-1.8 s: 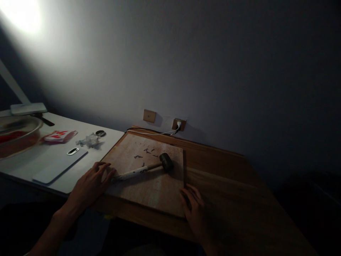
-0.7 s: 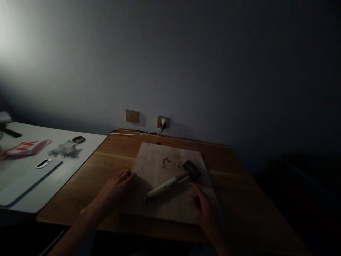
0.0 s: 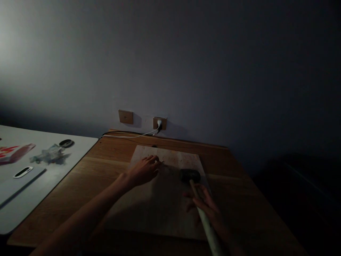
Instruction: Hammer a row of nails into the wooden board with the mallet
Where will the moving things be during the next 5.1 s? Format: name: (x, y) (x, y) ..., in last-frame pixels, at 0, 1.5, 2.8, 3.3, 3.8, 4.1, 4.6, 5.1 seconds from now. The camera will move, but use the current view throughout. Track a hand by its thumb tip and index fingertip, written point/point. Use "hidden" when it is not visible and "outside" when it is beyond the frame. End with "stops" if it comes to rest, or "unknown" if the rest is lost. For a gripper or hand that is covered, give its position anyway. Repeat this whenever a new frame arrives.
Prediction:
black-headed mallet: (199, 201) (207, 180) (206, 177) (209, 182) (211, 187) stops
left hand: (157, 171)/(161, 166) (186, 161)/(190, 160) (187, 162)/(189, 155) (187, 162)/(190, 155) (186, 164)/(187, 157) (170, 169)/(171, 165) (173, 170)/(175, 167) (170, 171)/(172, 166)
right hand: (192, 195)/(192, 188) (197, 165)/(197, 167) (200, 169)/(201, 166) unknown

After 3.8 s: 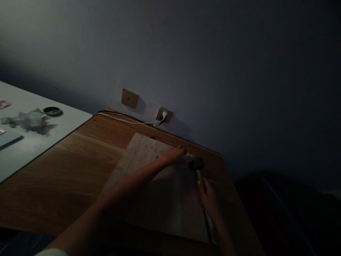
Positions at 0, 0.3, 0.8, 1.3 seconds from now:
left hand: (182, 162)/(183, 155) (166, 164)/(167, 160) (168, 166)/(170, 163) (164, 166)/(167, 161)

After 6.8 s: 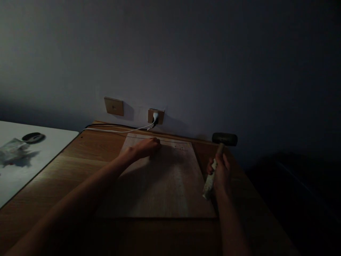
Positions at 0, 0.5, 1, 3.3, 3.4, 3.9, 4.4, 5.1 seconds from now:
black-headed mallet: (217, 161) (206, 163) (200, 164) (187, 163) (189, 163) (195, 164) (195, 164) (192, 164)
right hand: (215, 151)/(216, 156) (203, 153)/(203, 157) (196, 154)/(195, 158) (181, 157)/(181, 151) (183, 156)/(183, 151) (190, 153)/(191, 154) (190, 153)/(190, 154) (186, 155)/(186, 156)

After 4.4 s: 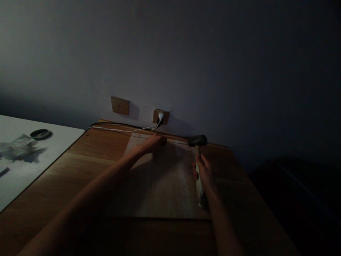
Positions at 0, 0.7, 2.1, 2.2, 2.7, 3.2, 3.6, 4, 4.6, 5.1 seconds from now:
black-headed mallet: (199, 166) (196, 165) (183, 162) (184, 163) (185, 163) (185, 162) (185, 163) (184, 163) (180, 163) (175, 160)
left hand: (160, 145)/(163, 147) (165, 146)/(167, 148) (162, 146)/(167, 139) (160, 148)/(164, 144) (151, 155)/(154, 155) (156, 144)/(157, 147) (155, 144)/(159, 147) (157, 144)/(162, 145) (157, 145)/(163, 141) (157, 146)/(164, 136)
right hand: (194, 154)/(194, 155) (191, 156)/(190, 157) (175, 157)/(176, 150) (178, 156)/(178, 149) (180, 156)/(179, 152) (180, 155)/(180, 150) (180, 155)/(180, 151) (179, 155)/(179, 150) (173, 156)/(174, 151) (168, 154)/(169, 147)

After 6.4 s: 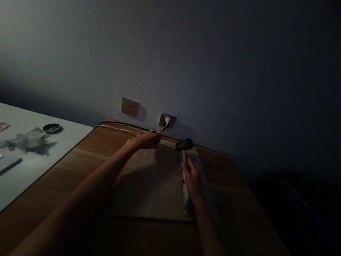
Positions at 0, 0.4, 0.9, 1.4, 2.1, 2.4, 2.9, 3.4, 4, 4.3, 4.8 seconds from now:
black-headed mallet: (185, 171) (185, 170) (184, 171) (184, 171) (180, 171) (177, 166) (177, 161) (180, 167) stops
left hand: (154, 145)/(157, 146) (156, 145)/(158, 147) (157, 144)/(158, 147) (157, 145)/(158, 147) (157, 148)/(162, 144) (157, 147)/(162, 145) (157, 147)/(163, 139) (159, 152)/(160, 148) (152, 143)/(155, 145) stops
right hand: (182, 161)/(180, 158) (181, 161)/(179, 159) (180, 162)/(179, 159) (180, 162)/(178, 161) (174, 161)/(174, 156) (171, 158)/(172, 152) (170, 155)/(171, 148) (176, 157)/(175, 154) (178, 159)/(177, 158) stops

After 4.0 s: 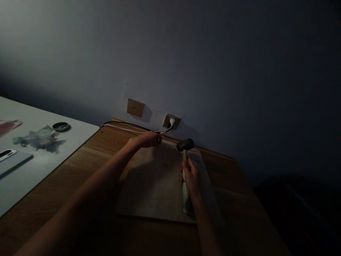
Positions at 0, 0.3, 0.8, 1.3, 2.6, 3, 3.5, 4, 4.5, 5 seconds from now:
black-headed mallet: (186, 171) (185, 171) (185, 170) (184, 171) (184, 167) (187, 170) (186, 171) (181, 170) (170, 161) (168, 161)
small nail: (166, 165) (166, 165) (166, 165) (166, 165) (164, 158) hidden hidden hidden (156, 140) (155, 140)
left hand: (156, 144)/(159, 145) (156, 145)/(160, 146) (156, 144)/(158, 147) (157, 146)/(160, 148) (161, 158)/(162, 154) (158, 153)/(159, 154) (150, 144)/(152, 146) (151, 145)/(155, 144) (152, 146)/(157, 141) (152, 146)/(157, 141)
right hand: (182, 160)/(180, 160) (182, 160)/(180, 159) (181, 160)/(180, 158) (180, 161)/(178, 159) (180, 160)/(179, 155) (184, 161)/(183, 161) (182, 161)/(180, 158) (177, 162)/(175, 158) (165, 154)/(164, 146) (160, 155)/(162, 147)

